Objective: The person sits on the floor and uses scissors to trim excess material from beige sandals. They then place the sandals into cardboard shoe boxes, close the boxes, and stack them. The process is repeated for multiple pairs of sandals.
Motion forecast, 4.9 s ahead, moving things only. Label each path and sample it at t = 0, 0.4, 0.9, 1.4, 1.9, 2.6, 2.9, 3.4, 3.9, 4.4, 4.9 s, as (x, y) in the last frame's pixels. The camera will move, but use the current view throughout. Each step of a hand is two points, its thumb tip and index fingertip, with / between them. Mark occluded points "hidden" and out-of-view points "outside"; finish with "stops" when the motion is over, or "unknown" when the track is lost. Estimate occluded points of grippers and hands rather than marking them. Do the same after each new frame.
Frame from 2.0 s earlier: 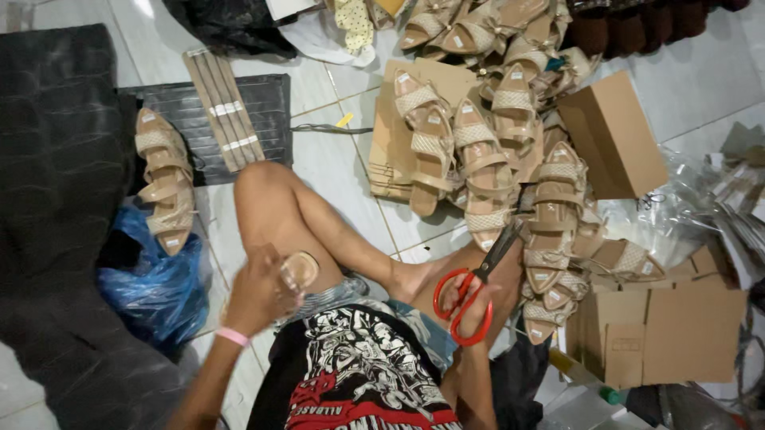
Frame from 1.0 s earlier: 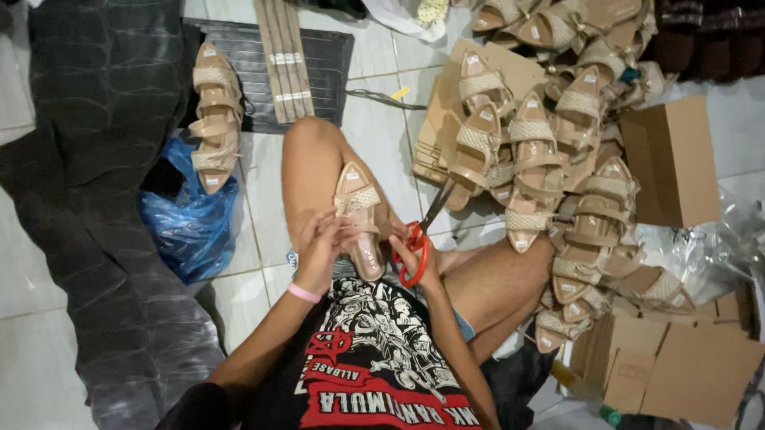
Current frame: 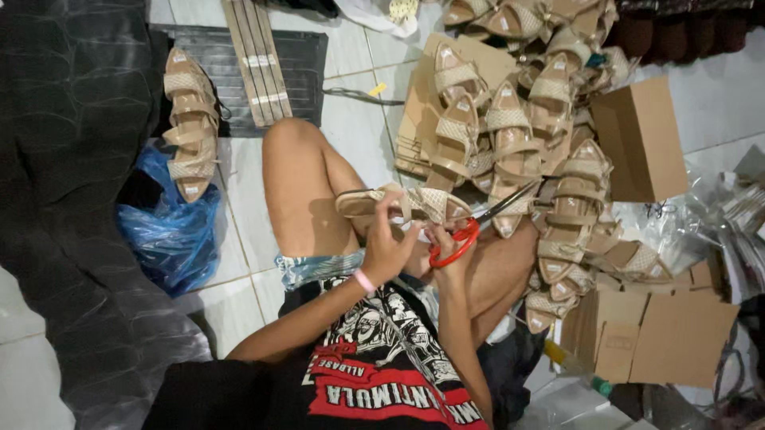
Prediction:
red-handled scissors: (471, 227) (447, 241) (435, 217) (412, 194) (384, 202) (383, 212) (386, 215) (387, 221) (394, 239) (411, 221) (423, 218)
beige woven sandal: (404, 205) (376, 209) (345, 211) (332, 218) (317, 237) (329, 253) (330, 258) (328, 260) (326, 257) (339, 224) (336, 210)
left hand: (417, 227)/(396, 195) (401, 207)/(382, 175) (376, 215)/(353, 174) (359, 224)/(343, 190) (346, 237)/(329, 202) (343, 234)/(343, 227) (341, 242)/(340, 228) (338, 242)/(336, 222) (325, 275)/(312, 257) (351, 238)/(334, 199) (364, 230)/(339, 197)
right hand: (435, 226)/(452, 223) (413, 242)/(432, 241) (397, 223)/(413, 221) (379, 208)/(396, 206) (356, 226)/(372, 217) (357, 234)/(374, 231) (358, 238)/(373, 228) (366, 248)/(375, 236) (366, 265)/(376, 255) (374, 240)/(396, 235) (382, 232)/(399, 233)

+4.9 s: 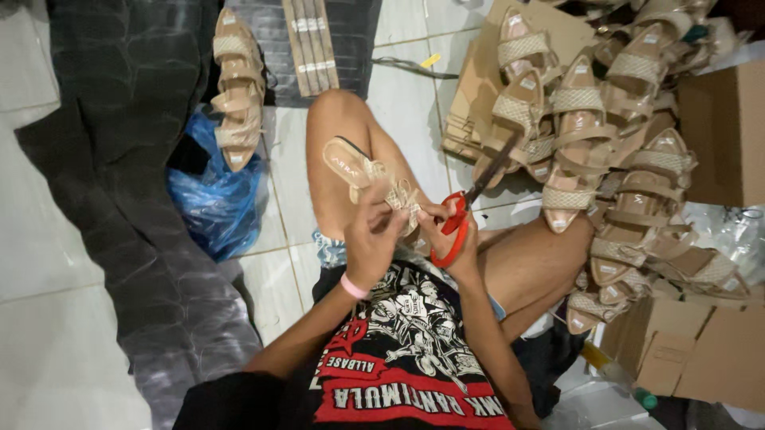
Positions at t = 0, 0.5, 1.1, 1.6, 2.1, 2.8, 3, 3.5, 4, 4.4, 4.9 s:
red-handled scissors: (467, 203) (481, 210) (494, 204) (487, 227) (460, 227) (460, 230) (459, 228) (457, 230) (479, 235) (455, 248) (455, 248)
beige woven sandal: (377, 189) (394, 167) (397, 164) (389, 157) (397, 142) (401, 142) (403, 141) (404, 143) (402, 160) (416, 162) (414, 160)
left hand: (404, 213)/(380, 176) (413, 208)/(401, 167) (420, 202)/(412, 158) (432, 186)/(437, 155) (448, 181)/(451, 158) (443, 185)/(452, 165) (443, 188)/(455, 167) (444, 189)/(455, 167) (439, 185)/(443, 163) (450, 185)/(442, 151) (453, 187)/(447, 158)
right hand: (422, 215)/(440, 217) (435, 209)/(456, 213) (439, 209)/(446, 208) (480, 230)/(464, 224) (460, 240)/(442, 232) (458, 239)/(445, 234) (455, 240)/(447, 237) (448, 244)/(443, 241) (487, 248)/(454, 243) (459, 266)/(438, 255) (452, 261)/(447, 254)

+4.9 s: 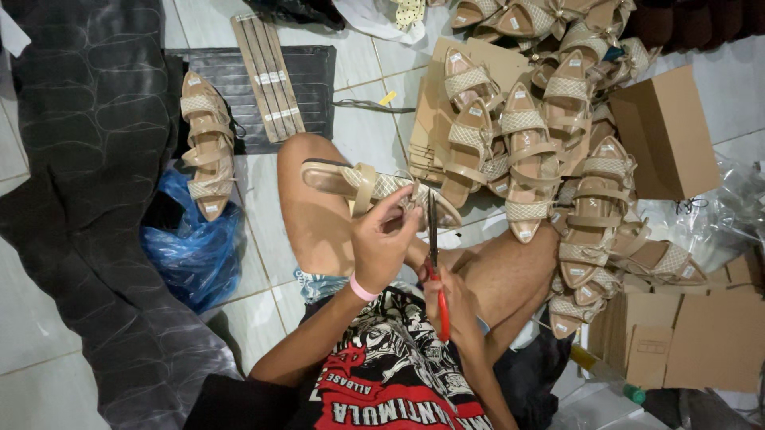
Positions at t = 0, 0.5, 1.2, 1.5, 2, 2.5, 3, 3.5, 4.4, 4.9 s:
red-handled scissors: (434, 269) (441, 268) (447, 271) (450, 269) (449, 269) (529, 270) (465, 287) (473, 236) (495, 264) (456, 247)
beige woven sandal: (380, 191) (396, 194) (388, 197) (389, 194) (386, 196) (393, 194) (438, 233) (450, 197) (527, 193) (527, 193)
beige woven sandal: (465, 152) (465, 152) (465, 152) (465, 152) (465, 152) (465, 152) (465, 152) (466, 141) (523, 130) (523, 130)
beige woven sandal: (210, 178) (210, 178) (210, 178) (210, 178) (210, 178) (210, 178) (210, 178) (210, 178) (210, 178) (253, 172)
left hand: (419, 212)/(410, 186) (420, 214)/(413, 186) (430, 213)/(419, 183) (431, 212)/(421, 184) (431, 213)/(421, 185) (428, 227)/(431, 203) (440, 243)/(448, 233) (469, 171)/(442, 136) (261, 115)/(222, 100) (247, 118)/(201, 124)
right hand: (432, 282)/(427, 275) (437, 277)/(432, 269) (443, 282)/(438, 274) (439, 286)/(438, 283) (445, 282)/(440, 279) (505, 266)/(482, 262) (431, 289)/(445, 289) (441, 236)/(453, 237) (480, 260)/(470, 255) (444, 247)/(440, 245)

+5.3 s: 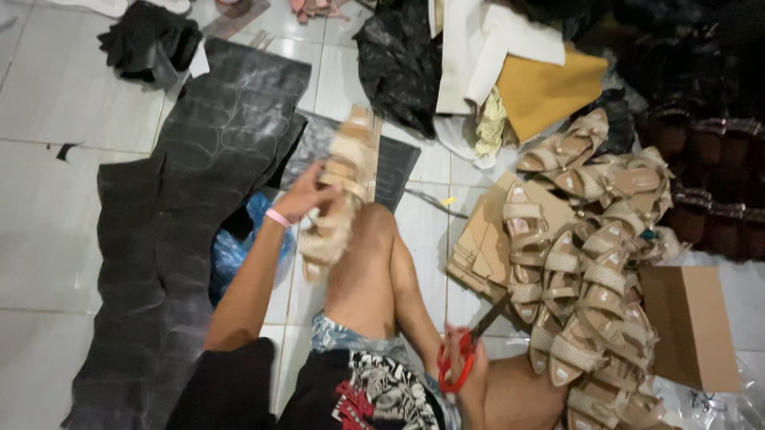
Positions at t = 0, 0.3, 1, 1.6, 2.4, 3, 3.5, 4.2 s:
red-handled scissors: (469, 344) (488, 282) (584, 307) (566, 311) (513, 315) (472, 303) (527, 352) outside
beige woven sandal: (350, 158) (422, 292) (487, 290) (467, 313) (449, 302) (419, 299) (433, 327) (469, 243)
beige woven sandal: (327, 233) (363, 351) (340, 328) (340, 328) (352, 328) (360, 328) (383, 357) (468, 308)
left hand: (346, 193)/(342, 168) (392, 311)/(402, 283) (434, 301)/(438, 273) (461, 323)/(471, 285) (304, 339)/(310, 331) (331, 328)/(339, 313) (407, 355)/(417, 335) (473, 269)/(474, 255)
right hand: (454, 337)/(450, 330) (457, 273)/(455, 274) (526, 279)/(535, 289) (503, 290)/(510, 292) (498, 297)/(512, 296) (458, 290)/(464, 289) (483, 333)/(481, 335) outside

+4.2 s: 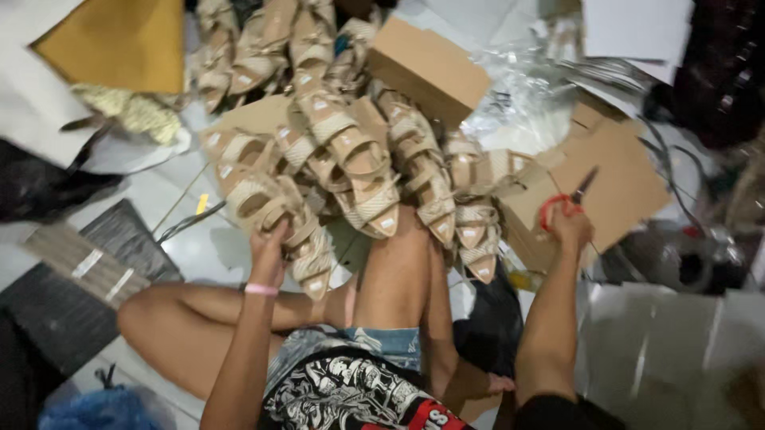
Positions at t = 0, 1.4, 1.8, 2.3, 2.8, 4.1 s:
beige woven sandal: (263, 205) (279, 158) (388, 138) (417, 188) (378, 234) (378, 234)
beige woven sandal: (305, 257) (302, 215) (392, 209) (422, 258) (385, 297) (385, 297)
nested pair of beige sandals: (353, 161) (357, 173) (457, 188) (495, 220) (491, 222) (417, 270)
nested pair of beige sandals: (241, 161) (290, 123) (391, 159) (392, 175) (396, 167) (390, 156)
stack of flat cardboard box blanks: (257, 149) (257, 149) (257, 149) (257, 149) (257, 149) (243, 203)
left hand: (287, 219)/(279, 207) (326, 175)/(334, 169) (431, 168)/(419, 154) (467, 214)/(429, 177) (265, 244)/(241, 238) (208, 225)/(208, 229)
right hand: (558, 193)/(571, 206) (375, 181)/(381, 159) (485, 182)/(488, 171) (517, 198)/(522, 191) (519, 215)/(556, 183) (362, 180)/(364, 144)

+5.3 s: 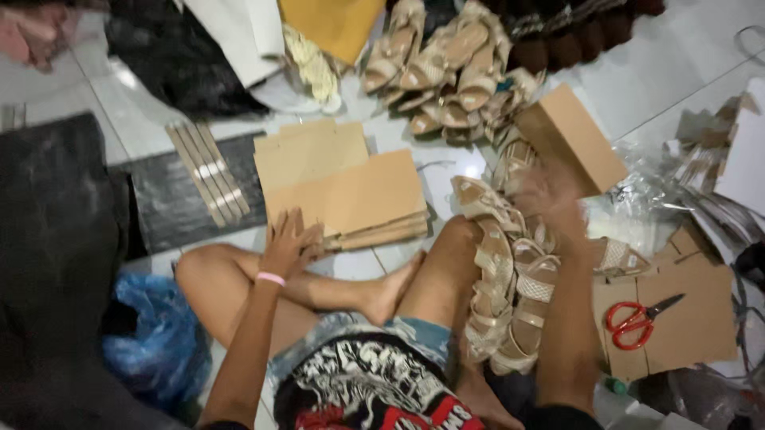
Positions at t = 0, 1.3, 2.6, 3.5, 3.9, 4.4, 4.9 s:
beige woven sandal: (496, 263) (494, 263) (448, 254) (220, 282) (232, 281) (227, 289) (312, 197)
beige woven sandal: (488, 322) (487, 332) (502, 314) (303, 337) (317, 334) (321, 324) (378, 273)
stack of flat cardboard box blanks: (341, 189) (316, 179) stops
left hand: (316, 249)/(323, 219) (295, 246)/(266, 226) (420, 298)/(408, 246) (301, 285)/(290, 203) (310, 285)/(296, 202) (303, 287)/(291, 209) (350, 251)/(311, 199)
right hand: (521, 195)/(528, 178) (450, 259)/(464, 241) (492, 294)/(506, 268) (436, 282)/(419, 261) (432, 283)/(424, 264) (426, 281)/(427, 262) (423, 262)/(409, 252)

